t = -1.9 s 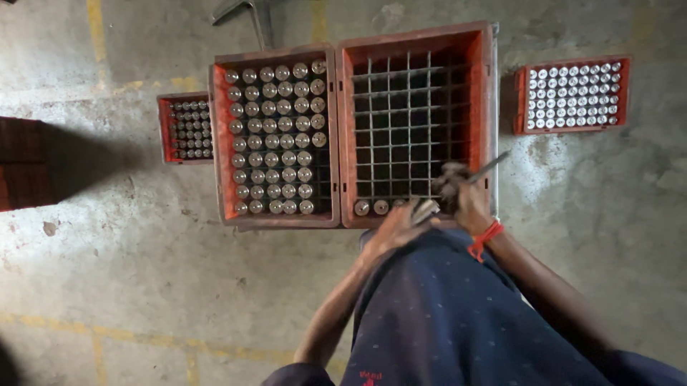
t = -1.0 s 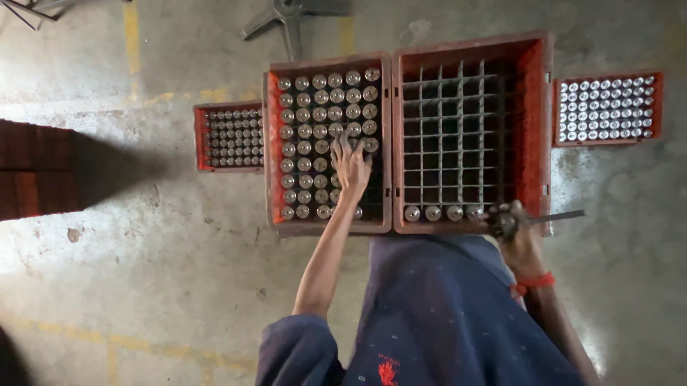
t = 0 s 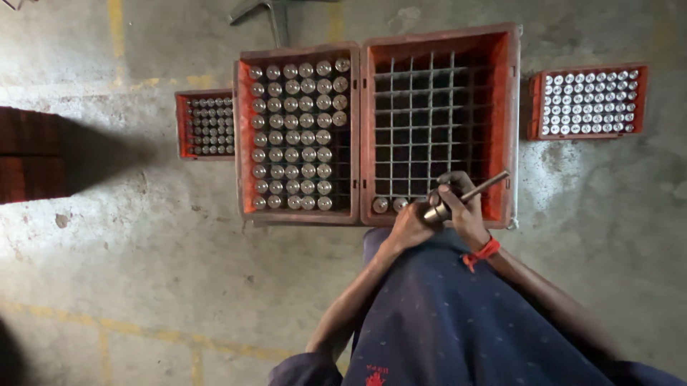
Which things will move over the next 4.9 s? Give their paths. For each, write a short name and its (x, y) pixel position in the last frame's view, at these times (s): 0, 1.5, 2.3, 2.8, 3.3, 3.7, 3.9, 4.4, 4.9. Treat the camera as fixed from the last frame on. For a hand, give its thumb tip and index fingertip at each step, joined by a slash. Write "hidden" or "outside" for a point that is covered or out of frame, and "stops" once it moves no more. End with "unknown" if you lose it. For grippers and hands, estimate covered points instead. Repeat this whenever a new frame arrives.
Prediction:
metal tool with long handle: (459, 199) (482, 213) (462, 188) (487, 190) (490, 186) (561, 175) (559, 186) (524, 126) (532, 127)
shiny steel cylinder: (435, 213) hidden hidden hidden hidden hidden (463, 204) stops
shiny steel cylinder: (339, 118) (329, 141) (441, 208) (461, 210) (467, 208) (473, 210) (484, 205) stops
left hand: (444, 224)/(438, 210) (340, 135)/(329, 126) (446, 221)/(438, 205) (461, 223)/(453, 207) (471, 223)/(457, 203) (467, 221)/(477, 203) (413, 202)/(413, 191) (248, 181)/(251, 184) (265, 187)/(244, 185)
right hand: (441, 184)/(442, 179) (473, 198)/(465, 196) (445, 179)/(443, 173) (471, 178)/(468, 172) (480, 178)/(475, 169) (551, 156)/(554, 150) (568, 166)/(545, 163) (495, 136)/(511, 124) (507, 133)/(522, 124)

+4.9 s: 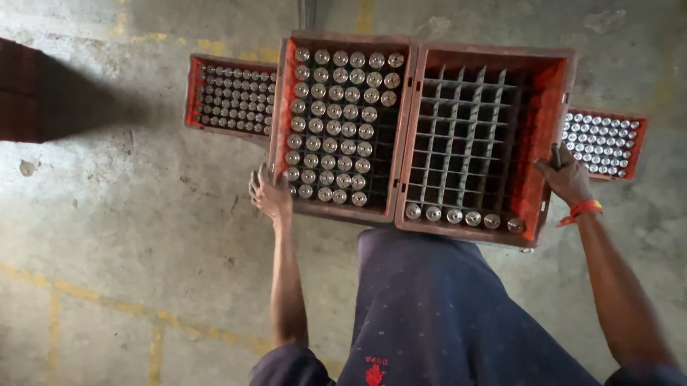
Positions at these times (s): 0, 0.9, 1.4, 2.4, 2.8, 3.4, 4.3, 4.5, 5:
metal tool with long handle: (557, 158) (557, 161) (499, 240) (466, 206) (487, 191) (489, 212) (481, 211) (480, 199) (488, 199)
shiny steel cylinder: (388, 99) (388, 99) (388, 99) (437, 221) (420, 208) (411, 192) stops
shiny steel cylinder: (359, 182) (359, 182) (359, 182) (359, 182) (359, 182) (359, 182) (381, 172) (432, 212) (444, 219)
left hand: (284, 170)/(263, 165) (402, 178)/(388, 160) (385, 108)/(386, 82) (443, 234)/(439, 219) (428, 217)/(419, 198) (417, 216)/(422, 188) (404, 181)/(394, 172) (440, 215)/(434, 203) (449, 230)/(439, 212)
right hand: (533, 160)/(548, 153) (549, 153)/(567, 139) (504, 222)/(488, 221) (445, 196)/(445, 189) (472, 183)/(469, 176) (481, 198)/(480, 193) (467, 200)/(463, 197) (464, 188)/(466, 183) (474, 191)/(476, 182)

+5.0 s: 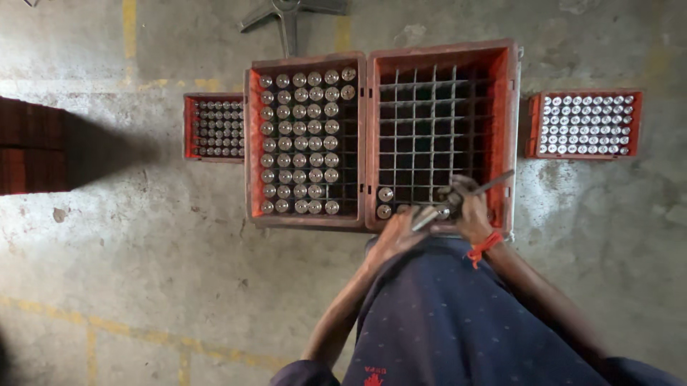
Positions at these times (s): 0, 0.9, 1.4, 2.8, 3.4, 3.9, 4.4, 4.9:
metal tool with long handle: (468, 193) (460, 208) (449, 201) (476, 206) (453, 195) (481, 198) (514, 209) (470, 213)
shiny steel cylinder: (424, 218) (402, 193) stops
shiny steel cylinder: (332, 207) (331, 205) (383, 198) (422, 193) stops
shiny steel cylinder: (331, 175) (331, 175) (331, 175) (333, 175) (406, 211) (438, 218) (439, 193) (439, 193)
left hand: (433, 228)/(422, 212) (341, 208)/(331, 203) (399, 201)/(390, 194) (339, 181)/(328, 170) (409, 213)/(409, 203) (446, 231)/(438, 208) (387, 195)/(387, 185) (342, 163)/(324, 150)
right hand: (453, 186)/(453, 177) (453, 196)/(441, 204) (435, 190)/(434, 185) (475, 190)/(464, 196) (437, 184)/(438, 179) (470, 187)/(469, 179) (520, 192)/(508, 188) (464, 203)/(454, 206)

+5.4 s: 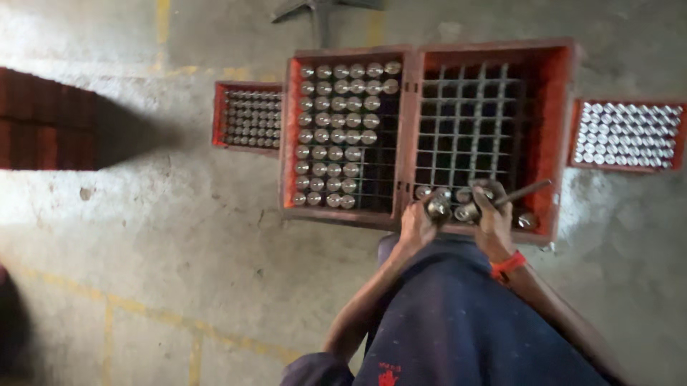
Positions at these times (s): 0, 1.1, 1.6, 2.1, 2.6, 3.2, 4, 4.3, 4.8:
metal tool with long handle: (494, 203) (567, 227) (509, 224) (495, 207) (506, 213) (571, 230) (503, 221) (490, 195) (496, 199)
shiny steel cylinder: (438, 207) (504, 197) stops
shiny steel cylinder: (368, 137) (368, 137) (370, 139) (433, 202) (483, 228) (525, 199) stops
shiny steel cylinder: (370, 121) (370, 121) (370, 121) (370, 121) (370, 121) (370, 121) (382, 163) (439, 209) (455, 221)
left hand: (445, 212)/(438, 196) (442, 190)/(448, 184) (378, 145)/(368, 131) (447, 209)/(438, 200) (485, 246)/(479, 222) (448, 194)/(451, 178) (387, 161)/(384, 144) (445, 215)/(440, 197) (460, 230)/(449, 213)
right hand: (477, 192)/(475, 187) (571, 214)/(560, 206) (495, 223)/(491, 214) (477, 197)/(477, 194) (496, 200)/(493, 195) (574, 214)/(564, 213) (495, 207)/(489, 206) (473, 185)/(475, 180) (484, 187)/(484, 180)

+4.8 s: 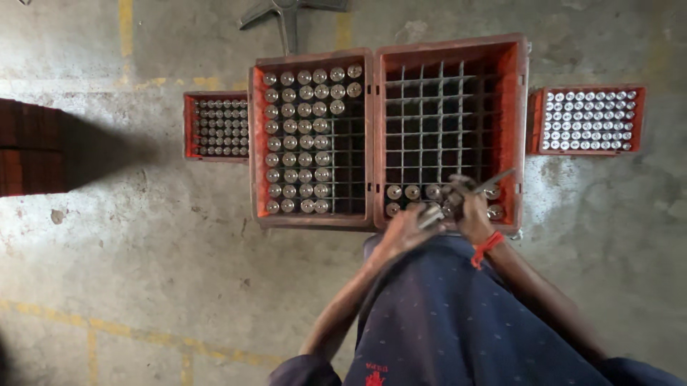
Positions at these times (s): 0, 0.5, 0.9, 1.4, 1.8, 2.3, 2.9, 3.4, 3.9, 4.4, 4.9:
metal tool with long handle: (468, 193) (492, 202) (480, 215) (472, 208) (456, 196) (466, 197) (507, 207) (498, 222) (470, 194) (462, 197) (509, 202)
shiny steel cylinder: (429, 218) (393, 173) stops
shiny steel cylinder: (337, 107) (337, 107) (339, 106) (376, 164) (431, 214) (442, 218) (411, 172) stops
shiny steel cylinder: (337, 91) (337, 91) (337, 91) (337, 91) (337, 91) (337, 91) (337, 91) (340, 91) (403, 186) (439, 218) (431, 172)
left hand: (436, 226)/(424, 210) (382, 173)/(386, 167) (352, 107)/(336, 90) (401, 163)/(395, 156) (441, 229)/(437, 215) (449, 233)/(443, 216) (378, 148)/(380, 152) (353, 96)/(341, 81) (417, 191)/(410, 179) (444, 233)/(438, 213) (405, 180)/(413, 164)
right hand: (455, 182)/(455, 175) (490, 187)/(485, 183) (480, 197)/(470, 201) (461, 197)/(456, 196) (440, 183)/(442, 179) (451, 190)/(449, 181) (496, 193)/(498, 186) (500, 207)/(487, 210) (455, 182)/(456, 176) (445, 193)/(443, 184) (504, 187)/(502, 184)

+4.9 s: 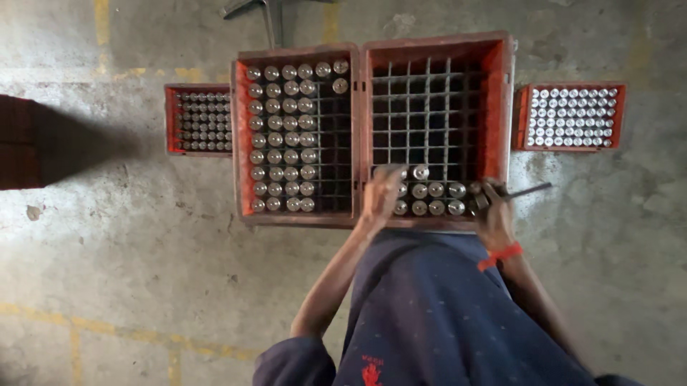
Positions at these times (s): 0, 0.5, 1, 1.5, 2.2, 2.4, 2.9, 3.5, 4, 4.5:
metal tool with long handle: (495, 199) (485, 218) (460, 200) (444, 201) (498, 200) (500, 215) (489, 235) (444, 191) (498, 174) (508, 202)
shiny steel cylinder: (340, 86) (342, 82) (377, 162) (425, 217) (437, 170) stops
shiny steel cylinder: (323, 70) (323, 70) (323, 70) (323, 70) (323, 70) (323, 70) (317, 75) (418, 209) (433, 190) (458, 171)
left hand: (393, 177)/(402, 162) (347, 85)/(340, 65) (397, 163)/(392, 157) (431, 228)/(427, 215) (388, 140)/(389, 139) (334, 85)/(322, 70) (325, 80)/(309, 66) (424, 223)/(418, 206) (440, 202)/(434, 177) (376, 125)/(374, 118)
right hand: (490, 184)/(489, 181) (483, 205)/(471, 206) (451, 191)/(446, 188) (430, 191)/(429, 183) (491, 187)/(492, 179) (491, 201)/(490, 194) (482, 221)/(481, 212) (426, 181)/(428, 174) (486, 161)/(486, 156) (499, 188)/(500, 181)

